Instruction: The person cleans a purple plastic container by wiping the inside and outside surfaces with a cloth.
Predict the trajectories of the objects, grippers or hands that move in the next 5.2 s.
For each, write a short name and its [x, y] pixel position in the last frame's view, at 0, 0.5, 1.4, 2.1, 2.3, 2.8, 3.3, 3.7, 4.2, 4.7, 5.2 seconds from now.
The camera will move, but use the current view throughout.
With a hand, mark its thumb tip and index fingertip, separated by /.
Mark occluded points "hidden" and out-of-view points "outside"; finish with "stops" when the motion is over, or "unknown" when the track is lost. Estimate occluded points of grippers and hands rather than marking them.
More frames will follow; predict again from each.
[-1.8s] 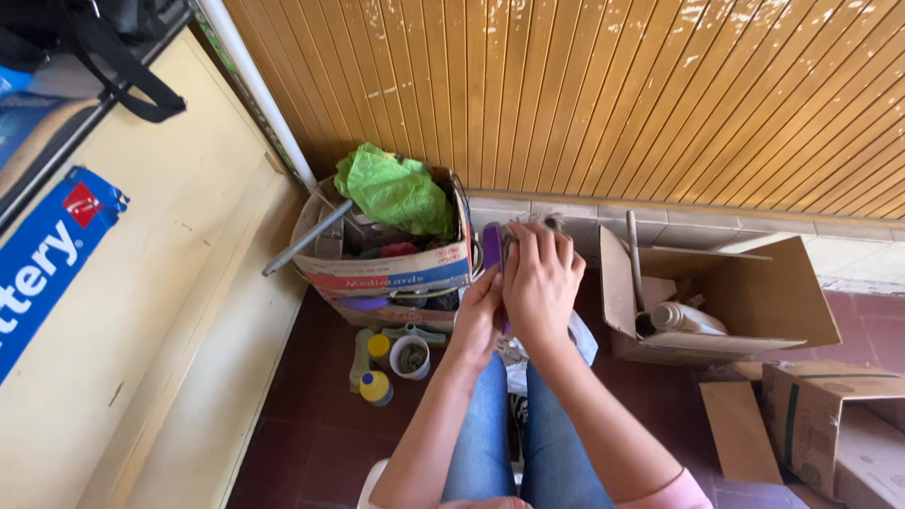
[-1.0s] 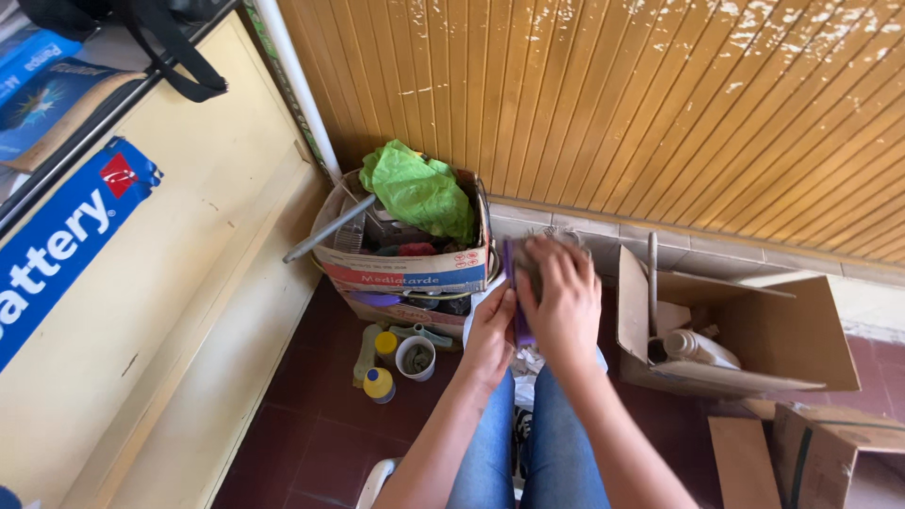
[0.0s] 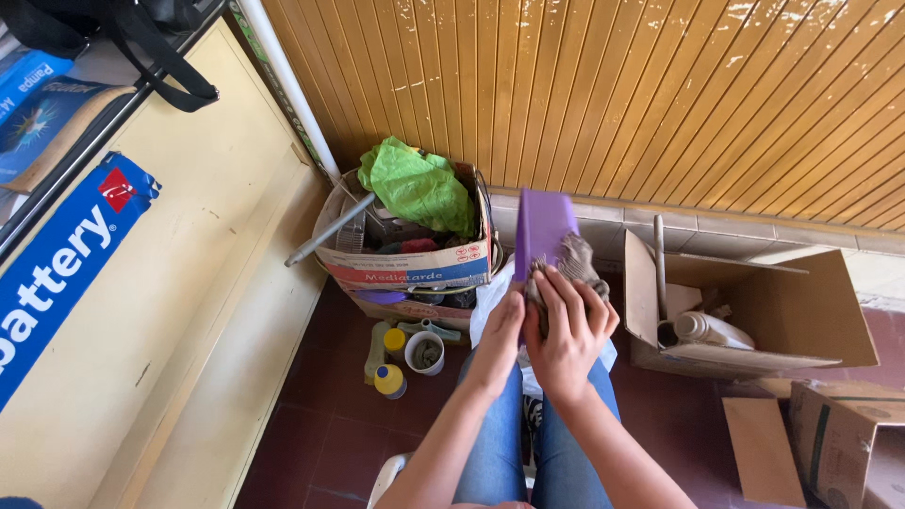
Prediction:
purple plastic container: [543, 240] [551, 220] [539, 267] [537, 277] [537, 269] [550, 282] [559, 278] [557, 285] [550, 294] [552, 273] [564, 286]
gray-brown cleaning cloth: [574, 269] [568, 266] [566, 268] [562, 280] [570, 283] [570, 293] [570, 291] [614, 258] [606, 279] [571, 298] [567, 309]
left hand: [526, 288]/[539, 269] [488, 288]/[517, 282] [497, 277]/[493, 323] [488, 282]/[516, 282] [498, 285]/[525, 280] [513, 289]/[528, 286] [524, 284]/[520, 313] [545, 307]/[509, 334] [538, 312]/[512, 342] [526, 294]/[507, 326] [535, 302]/[511, 335]
right hand: [532, 298]/[536, 274] [515, 290]/[518, 269] [551, 266]/[562, 262] [546, 276]/[555, 270] [545, 283]/[557, 276] [544, 290]/[553, 280] [547, 295]/[557, 288] [600, 248]/[611, 242] [592, 263]/[599, 257] [569, 291]/[571, 282] [556, 308]/[564, 299]

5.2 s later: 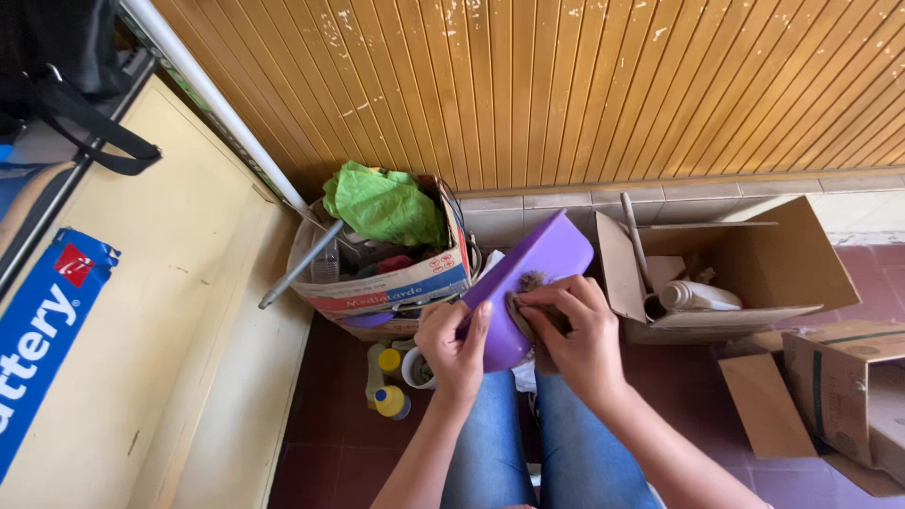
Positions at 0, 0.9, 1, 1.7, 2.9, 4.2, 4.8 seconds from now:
purple plastic container: [520, 283] [517, 301] [520, 296] [506, 314] [536, 348] [506, 317] [518, 276]
gray-brown cleaning cloth: [532, 304] [587, 261] [608, 251] [538, 285] [631, 258] [633, 280] [637, 277]
left hand: [495, 305]/[479, 340] [488, 327]/[464, 361] [457, 323]/[437, 353] [499, 336]/[458, 366] [422, 335]/[396, 362] [375, 286]/[405, 282] [389, 263]/[432, 270]
right hand: [521, 305]/[527, 294] [575, 225]/[581, 219] [605, 212]/[604, 209] [535, 262]/[542, 273] [649, 213]/[621, 258] [610, 238]/[601, 229] [637, 220]/[633, 211]

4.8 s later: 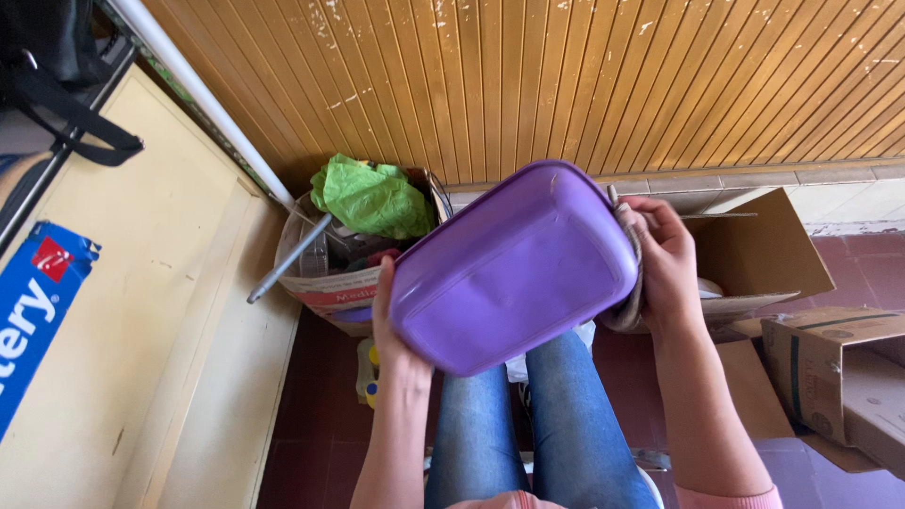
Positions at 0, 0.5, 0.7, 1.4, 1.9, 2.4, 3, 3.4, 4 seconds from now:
purple plastic container: [512, 269] [536, 232] [542, 239] [503, 253] [516, 262] [564, 229] [576, 269] [638, 342] [724, 311]
gray-brown cleaning cloth: [628, 269] [640, 241] [568, 280] [632, 290] [603, 361] [598, 344] [655, 392] [792, 421] [848, 379]
left hand: [383, 256]/[427, 263] [436, 245]/[458, 274] [435, 248]/[452, 280] [530, 364]/[477, 373] [523, 385]/[484, 373] [497, 331]/[458, 278] [500, 326]/[493, 303] [566, 343]/[557, 322] [611, 299]/[596, 292]
right hand: [627, 213]/[623, 204] [548, 228]/[562, 235] [485, 291]/[500, 291] [628, 215]/[613, 250] [540, 288]/[557, 304] [597, 277]/[590, 304] [643, 319]/[632, 321] [745, 372]/[753, 354] [827, 328]/[836, 331]

